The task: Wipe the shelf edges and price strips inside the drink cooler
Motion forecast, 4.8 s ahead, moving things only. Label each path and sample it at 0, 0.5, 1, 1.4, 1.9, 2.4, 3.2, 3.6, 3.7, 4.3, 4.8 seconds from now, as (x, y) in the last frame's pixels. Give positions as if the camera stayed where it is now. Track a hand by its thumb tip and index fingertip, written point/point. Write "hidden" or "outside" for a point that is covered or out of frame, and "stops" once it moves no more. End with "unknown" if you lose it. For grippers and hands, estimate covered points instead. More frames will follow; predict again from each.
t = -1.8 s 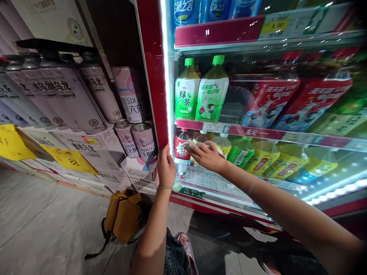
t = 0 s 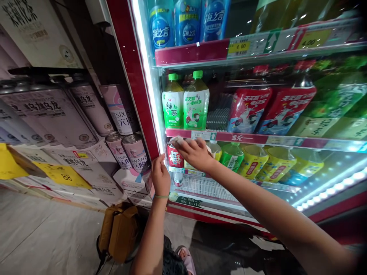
crumpled white wipe: (177, 142) (202, 143) (228, 145) (241, 145) (257, 156) (279, 167) (359, 167) outside outside outside outside
left hand: (162, 162)/(164, 155) (166, 164)/(170, 156) (194, 162)/(198, 155) (209, 163)/(215, 155) (236, 164)/(243, 156) (263, 166)/(274, 158) (285, 172)/(306, 165) (293, 176)/(314, 166) (294, 178)/(318, 167) (298, 181)/(326, 167) (298, 191)/(320, 180)
right hand: (182, 154)/(171, 147) (202, 153)/(192, 146) (225, 155)/(216, 150) (239, 157)/(230, 152) (257, 163)/(251, 159) (275, 168)/(272, 166) (348, 166)/(340, 159) outside outside outside outside

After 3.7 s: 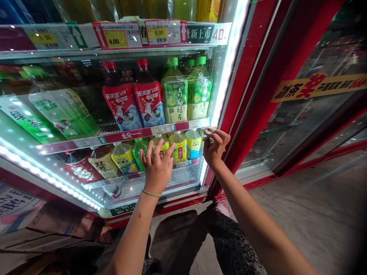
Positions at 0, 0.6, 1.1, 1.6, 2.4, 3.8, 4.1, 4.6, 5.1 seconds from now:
crumpled white wipe: (209, 135) (223, 138) (219, 145) (205, 154) (216, 151) (205, 156) (202, 156) (184, 160) (179, 158)
left hand: (169, 159)/(175, 147) (176, 159)/(178, 145) (181, 167)/(183, 154) (182, 166)/(182, 154) (181, 167)/(183, 153) (174, 168)/(178, 156) (167, 168)/(170, 157) (159, 168)/(160, 158) (156, 169)/(157, 160)
right hand: (209, 137)/(207, 130) (222, 145)/(223, 136) (215, 152)/(218, 143) (206, 157)/(204, 153) (207, 156)/(205, 152) (200, 158)/(200, 152) (195, 161)/(194, 156) (183, 161)/(179, 157) (180, 163)/(175, 158)

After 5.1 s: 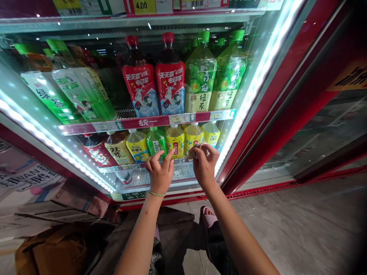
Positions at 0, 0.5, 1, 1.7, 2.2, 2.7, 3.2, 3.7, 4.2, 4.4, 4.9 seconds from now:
crumpled white wipe: (196, 151) (197, 155) (187, 152) (177, 152) (192, 152) (179, 152) (189, 149) (181, 154) (181, 151) (189, 152) (175, 150)
left hand: (170, 160)/(172, 151) (170, 160)/(172, 152) (166, 160)/(167, 152) (162, 160)/(162, 151) (158, 160)/(157, 151) (159, 159)/(158, 150) (160, 159)/(159, 151) (160, 159)/(159, 151) (160, 158)/(159, 151) (161, 158)/(160, 151) (158, 160)/(159, 152)
right hand: (196, 156)/(192, 150) (195, 156)/(191, 151) (191, 155)/(186, 151) (183, 155)/(179, 148) (187, 154)/(185, 147) (186, 155)/(180, 148) (189, 153)/(184, 143) (181, 156)/(177, 151) (185, 155)/(179, 150) (189, 153)/(185, 147) (180, 154)/(173, 146)

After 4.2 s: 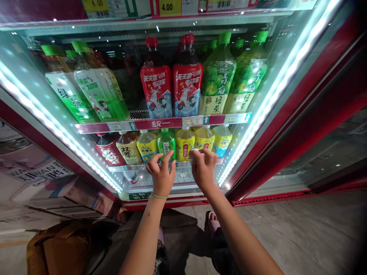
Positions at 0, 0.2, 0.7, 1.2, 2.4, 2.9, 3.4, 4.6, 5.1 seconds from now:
crumpled white wipe: (194, 154) (203, 154) (188, 153) (190, 152) (178, 155) (187, 158) (176, 147) (163, 161) (180, 152)
left hand: (172, 160)/(172, 152) (172, 160)/(172, 152) (169, 162)/(171, 153) (167, 161)/(167, 153) (164, 161)/(163, 152) (163, 161)/(162, 152) (157, 162)/(157, 152) (151, 162)/(151, 153) (149, 163)/(147, 154)
right hand: (197, 158)/(192, 153) (202, 156)/(198, 150) (193, 156)/(187, 149) (191, 154)/(185, 147) (183, 158)/(178, 154) (185, 157)/(181, 152) (178, 153)/(172, 147) (167, 159)/(162, 157) (179, 156)/(174, 151)

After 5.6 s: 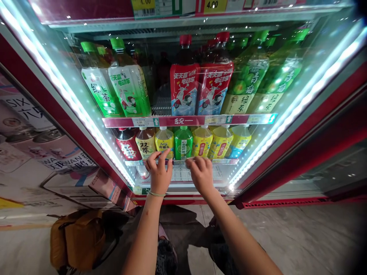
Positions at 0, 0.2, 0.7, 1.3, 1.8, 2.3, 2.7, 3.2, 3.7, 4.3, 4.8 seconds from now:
crumpled white wipe: (189, 163) (205, 149) (200, 154) (178, 152) (178, 155) (179, 151) (181, 151) (167, 158) (179, 158) (162, 158) (164, 157)
left hand: (169, 159)/(169, 150) (169, 159)/(169, 150) (168, 159)/(169, 150) (164, 161)/(166, 151) (158, 162)/(160, 152) (157, 162)/(157, 152) (152, 162)/(151, 152) (152, 161)/(151, 152) (153, 161)/(152, 152) (151, 162)/(151, 152) (147, 162)/(146, 152)
right hand: (195, 161)/(189, 157) (208, 154)/(207, 145) (201, 154)/(196, 150) (187, 155)/(182, 147) (181, 158)/(179, 147) (179, 157)/(178, 146) (180, 156)/(177, 146) (175, 159)/(169, 155) (180, 158)/(176, 156) (171, 157)/(165, 153) (167, 155)/(160, 150)

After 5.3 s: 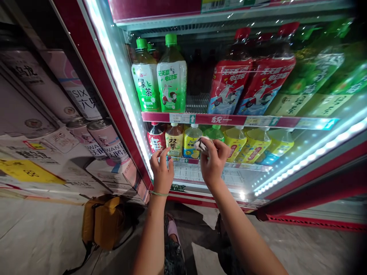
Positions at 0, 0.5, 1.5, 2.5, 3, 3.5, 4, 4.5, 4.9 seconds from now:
crumpled white wipe: (201, 146) (180, 155) (177, 148) (153, 157) (147, 143) (138, 154) (146, 150) (143, 159) (153, 161)
left hand: (171, 159)/(170, 149) (168, 159)/(168, 148) (156, 161)/(158, 148) (143, 161)/(145, 148) (138, 162)/(139, 149) (136, 162)/(137, 151) (136, 164)/(138, 151) (136, 165)/(138, 152) (141, 163)/(144, 153)
right hand: (200, 151)/(196, 143) (186, 160)/(180, 153) (179, 153)/(173, 147) (153, 157)/(151, 151) (150, 149)/(146, 142) (142, 150)/(137, 146) (146, 153)/(142, 150) (149, 162)/(143, 158) (161, 165)/(155, 160)

